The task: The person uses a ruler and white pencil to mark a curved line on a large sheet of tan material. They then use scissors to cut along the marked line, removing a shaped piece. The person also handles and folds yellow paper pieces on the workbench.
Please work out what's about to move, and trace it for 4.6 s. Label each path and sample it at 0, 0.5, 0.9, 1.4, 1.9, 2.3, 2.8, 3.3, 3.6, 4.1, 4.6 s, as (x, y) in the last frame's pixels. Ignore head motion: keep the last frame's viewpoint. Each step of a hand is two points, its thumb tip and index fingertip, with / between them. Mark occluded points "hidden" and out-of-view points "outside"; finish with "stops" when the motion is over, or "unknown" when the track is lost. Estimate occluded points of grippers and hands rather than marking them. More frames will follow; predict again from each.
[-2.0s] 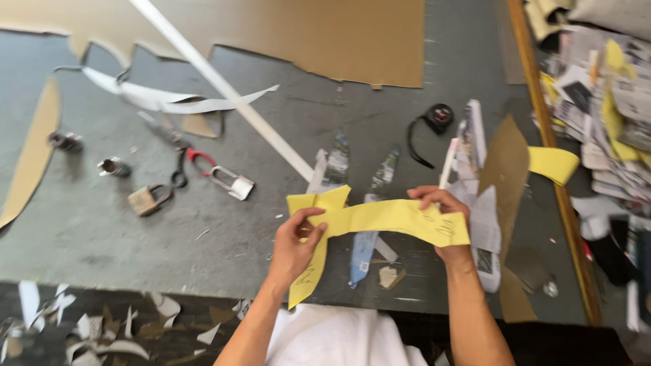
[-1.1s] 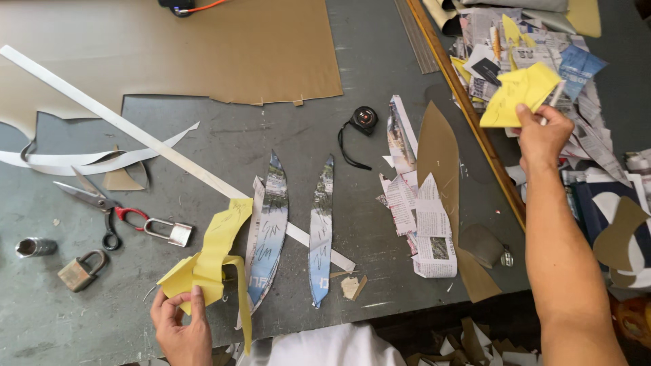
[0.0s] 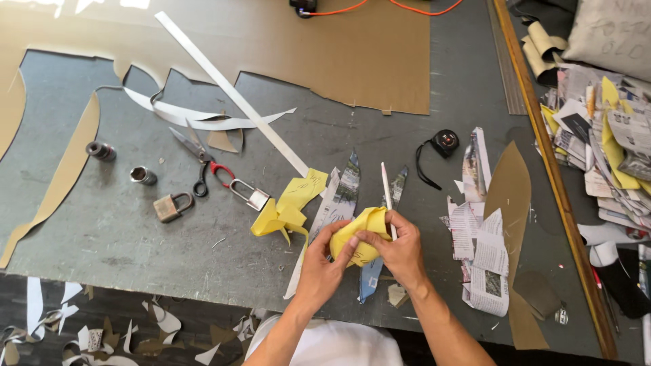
long curved yellow paper pattern: (359, 236) (350, 244) (346, 255) (335, 256) (343, 260) (347, 255) (346, 273) (341, 280) (341, 275) (335, 272) (334, 245)
white pencil: (388, 195) (398, 210) (411, 207) (387, 221) (390, 222) (397, 217) (388, 223) (377, 229) (377, 228) (379, 228) (398, 212)
left hand: (356, 241)/(352, 224) (332, 256)/(328, 233) (314, 280)/(314, 253) (299, 269)/(302, 242) (303, 264)/(309, 240) (311, 257)/(316, 240) (316, 259)/(321, 247) (337, 284)/(331, 265) (331, 284)/(322, 274) (306, 279)/(299, 270) (275, 251)/(279, 242)
right hand: (360, 232)/(366, 224) (382, 243)/(382, 238) (386, 251)/(387, 227) (389, 268)/(368, 228) (380, 262)/(371, 235) (382, 255)/(377, 230) (376, 260)/(369, 239) (367, 264)/(359, 246) (367, 262)/(360, 246) (368, 260)/(362, 246) (384, 242)/(379, 228)

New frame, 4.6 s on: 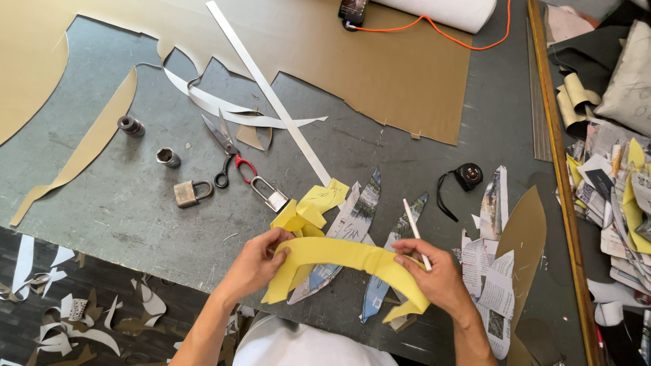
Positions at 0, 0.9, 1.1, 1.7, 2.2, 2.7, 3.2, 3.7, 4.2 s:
long curved yellow paper pattern: (351, 254) (330, 232) (305, 201) (442, 192) (509, 197) (524, 196) (406, 211) stops
pointed yellow paper pattern: hidden (289, 272) (292, 274) (312, 255) (317, 249) (311, 262) (315, 264) (322, 260) (321, 257)
white pencil: (416, 233) (416, 233) (412, 230) (537, 242) (597, 256) (519, 301) (503, 268) (578, 330) (578, 317)
leaf-shaped tan piece: (524, 236) (524, 236) (524, 236) (524, 236) (524, 236) (524, 236) (524, 236) (543, 254) (540, 248)
pointed white newspaper pattern: (496, 300) (496, 300) (496, 300) (496, 300) (496, 300) (496, 300) (496, 300) (512, 319) (510, 315)
left hand: (290, 251)/(295, 243) (267, 216)/(269, 210) (257, 200)/(260, 195) (252, 200)/(257, 196) (317, 270)/(299, 212) (307, 257)/(310, 224) (310, 258)/(311, 230) (316, 266)/(288, 225) (318, 297)/(314, 237)
right hand: (398, 260)/(395, 246) (397, 256)/(395, 243) (392, 249)/(393, 236) (500, 239)/(506, 232) (558, 247)/(564, 239) (503, 277)/(509, 272) (471, 270)/(478, 265) (504, 309)/(549, 320) (500, 305)/(545, 312)

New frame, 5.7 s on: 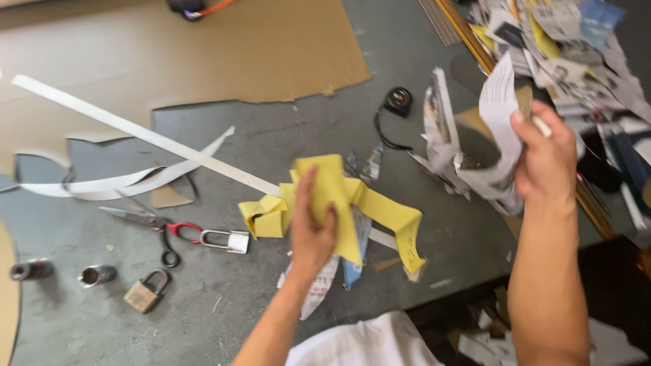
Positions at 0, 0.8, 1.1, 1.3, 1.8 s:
white pencil: (540, 125) (412, 219) (554, 211) (534, 212) (422, 201)
leaf-shaped tan piece: (498, 114) (379, 172) stops
pointed white newspaper pattern: (500, 127) (355, 244) stops
narrow blue newspaper strip: (358, 239) (358, 239) (358, 239) (358, 239) (305, 250)
left hand: (330, 211)/(313, 172) (271, 272)/(269, 257) (264, 272)/(262, 257) (275, 266)/(270, 255) (287, 278)/(281, 266)
right hand: (514, 122)/(518, 106) (388, 238)/(393, 217) (500, 212)/(515, 198) (494, 214)/(507, 202) (397, 212)/(399, 200)

